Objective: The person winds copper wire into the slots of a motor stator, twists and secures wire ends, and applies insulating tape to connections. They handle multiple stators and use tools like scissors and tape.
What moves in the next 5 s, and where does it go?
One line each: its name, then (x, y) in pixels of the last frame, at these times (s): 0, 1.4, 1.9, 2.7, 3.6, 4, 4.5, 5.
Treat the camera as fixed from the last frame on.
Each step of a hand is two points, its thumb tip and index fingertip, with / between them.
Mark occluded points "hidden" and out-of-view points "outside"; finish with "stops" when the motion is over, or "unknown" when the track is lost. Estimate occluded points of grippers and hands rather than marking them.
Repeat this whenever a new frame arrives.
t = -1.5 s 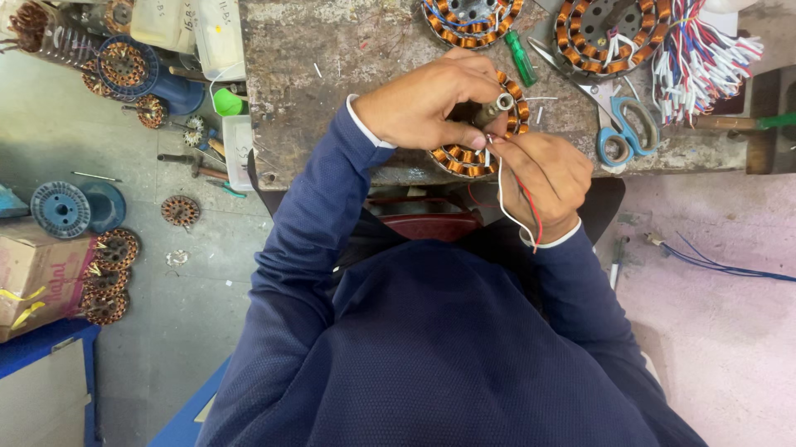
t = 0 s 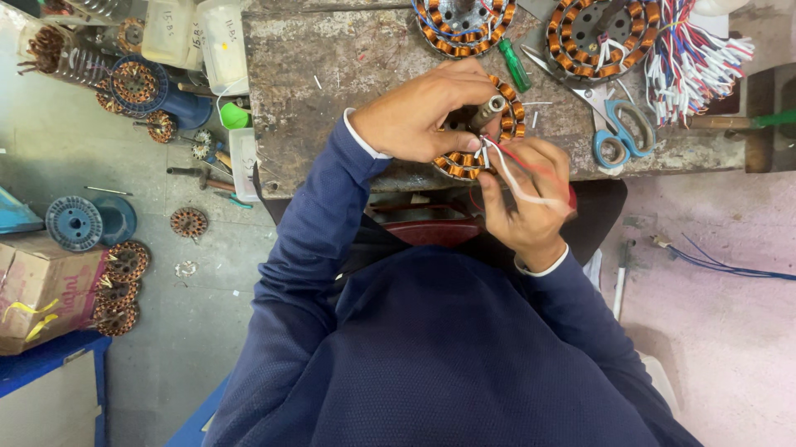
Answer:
red and white lead wires: (535, 184) (543, 129) (546, 160) (531, 138) (528, 138) (515, 121) (517, 95) (531, 93)
left hand: (476, 155)/(490, 118) (477, 136)/(508, 103) (468, 156)/(505, 119) (471, 143)/(510, 99) (469, 149)/(501, 110) (473, 145)/(505, 107) (465, 138)/(503, 101) (465, 142)/(500, 106)
right hand: (481, 167)/(491, 146) (490, 161)/(494, 138) (491, 162)/(488, 154) (478, 168)/(482, 139) (487, 150)/(495, 140) (479, 145)/(488, 135) (474, 167)/(478, 138) (482, 167)/(481, 137)

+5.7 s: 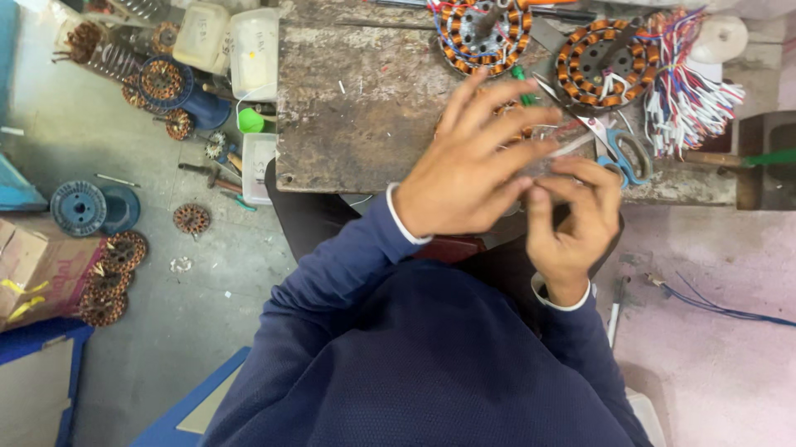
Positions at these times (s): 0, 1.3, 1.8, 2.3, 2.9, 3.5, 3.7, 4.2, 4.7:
thin copper wire: hidden hidden hidden hidden hidden (457, 190) (432, 192) (471, 224) (481, 223)
left hand: (526, 185)/(551, 150) (438, 35)/(429, 37) (368, 130)/(365, 123) (456, 202)/(454, 195) (465, 197)/(482, 157) (432, 174)/(423, 165) (387, 142)/(383, 140) (464, 238)/(463, 217) (470, 235)/(472, 216)
right hand: (533, 185)/(543, 181) (691, 383)/(715, 355) (559, 304)/(558, 283) (654, 153)/(582, 151) (469, 217)/(463, 222) (486, 204)/(479, 204) (463, 224)/(468, 219) (475, 230)/(477, 220) (487, 228)/(488, 218)

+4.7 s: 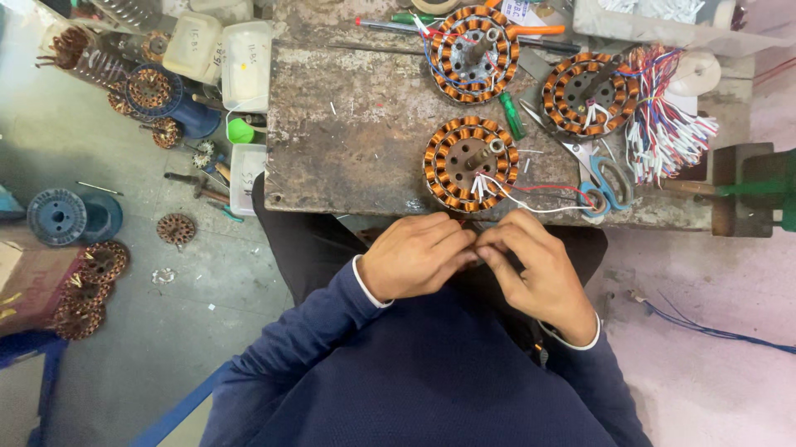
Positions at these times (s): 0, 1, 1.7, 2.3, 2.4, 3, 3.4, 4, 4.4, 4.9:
thin copper wire: (476, 247) (470, 223) (509, 229) (523, 197) (534, 191) (525, 175) (546, 175) (513, 152) (502, 147) (501, 146)
left hand: (465, 259)/(468, 240) (390, 212)/(397, 190) (478, 243)/(482, 229) (446, 198)/(450, 184) (442, 189)/(446, 174) (424, 173)/(421, 153) stops
right hand: (482, 252)/(483, 242) (533, 234)/(544, 216) (531, 238)/(543, 217) (592, 213)/(624, 199) (614, 203)/(644, 190) (592, 191)/(591, 186) (600, 197)/(607, 191) (545, 167)/(528, 166) (526, 143)/(520, 145) (520, 135)/(523, 139)

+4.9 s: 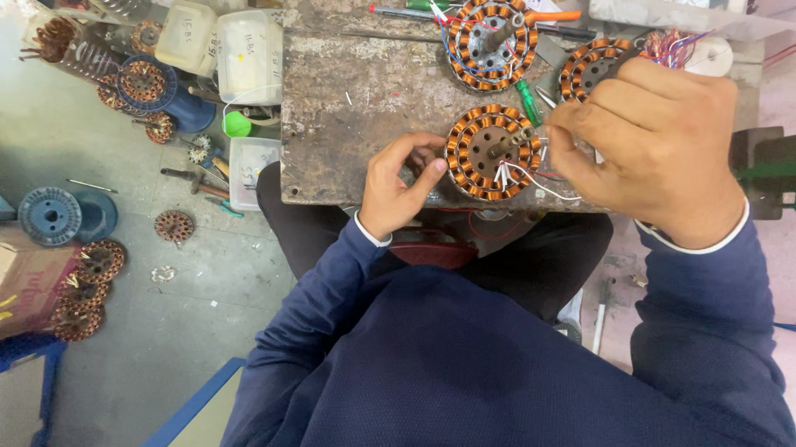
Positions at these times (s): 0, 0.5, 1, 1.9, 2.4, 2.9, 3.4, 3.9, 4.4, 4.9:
left hand: (442, 162)/(440, 141) (443, 162)/(440, 140) (442, 160)/(439, 138) (562, 111)/(566, 101) (566, 110)/(564, 96) (579, 109)/(578, 91) (568, 120)/(563, 110) (572, 113)/(564, 106) (570, 110)/(573, 100) (572, 126)/(578, 110)
right hand: (557, 122)/(564, 125) (559, 129)/(575, 144) (555, 144)/(544, 132) (574, 142)/(552, 133) (521, 155)/(528, 115) (529, 147)/(553, 128) (542, 147)/(552, 132) (544, 158)/(535, 142) (570, 165)/(532, 141) (588, 191)/(563, 142)

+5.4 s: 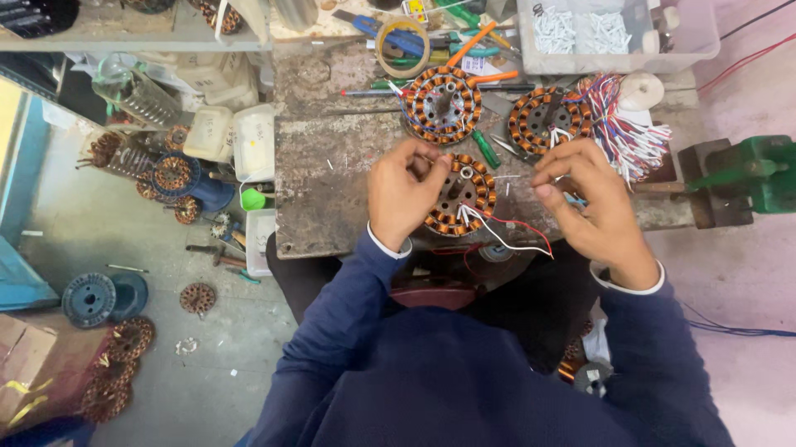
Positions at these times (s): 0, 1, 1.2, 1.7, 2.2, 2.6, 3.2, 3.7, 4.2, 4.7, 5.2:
red and white lead wires: (510, 236) (473, 220) (470, 230) (468, 232) (464, 237) (475, 244) (470, 248) stops
thin copper wire: (504, 176) (485, 209) (487, 214) (486, 224) hidden hidden hidden hidden (490, 249) stops
left hand: (444, 158)/(435, 161) (474, 231)/(462, 224) (461, 231)/(452, 225) (463, 237)/(455, 227) (470, 242)/(464, 235) (477, 231)/(481, 240) (481, 242)/(481, 247) (485, 247)/(483, 247) (482, 249)/(481, 242) (486, 251)/(488, 238) (484, 256)/(481, 247)
right hand: (540, 188)/(539, 180) (494, 218)/(500, 205) (486, 209)/(490, 198) (482, 229)/(484, 216) (477, 243)/(486, 235) (478, 248)/(487, 242) (484, 251)/(494, 247) (491, 252)/(495, 251) (495, 249)/(501, 240) stops

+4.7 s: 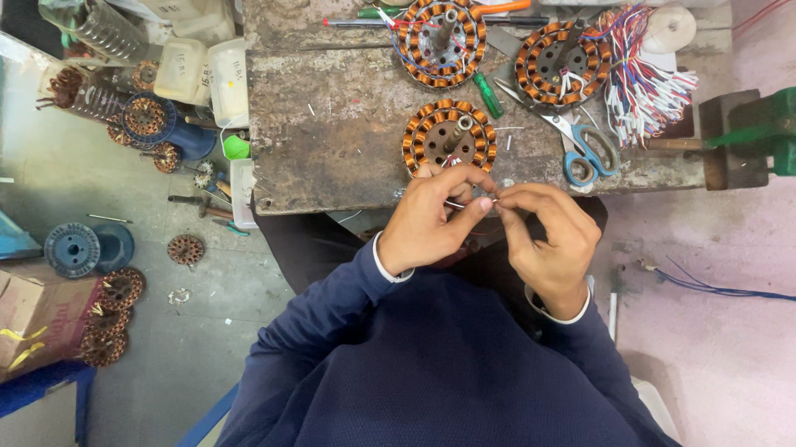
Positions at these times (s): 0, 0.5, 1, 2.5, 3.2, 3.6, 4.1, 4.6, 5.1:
thin copper wire: (496, 200) (495, 203) (494, 208) (486, 214) (484, 214) (487, 214) (489, 214) (489, 213) (492, 202)
left hand: (491, 204)/(493, 190) (487, 210)/(484, 200) (486, 212)/(481, 206) (478, 216)/(474, 210) (477, 216)/(474, 211) (478, 217)/(477, 209) (481, 215)/(479, 209) (484, 217)/(478, 212) (486, 209)/(481, 201)
right hand: (503, 202)/(510, 196) (498, 204)/(512, 197) (496, 206)/(510, 199) (493, 219)/(500, 212) (490, 218)/(489, 217) (491, 218)/(497, 214) (490, 222)/(492, 217) (489, 206)/(499, 209) (498, 203)/(502, 202)

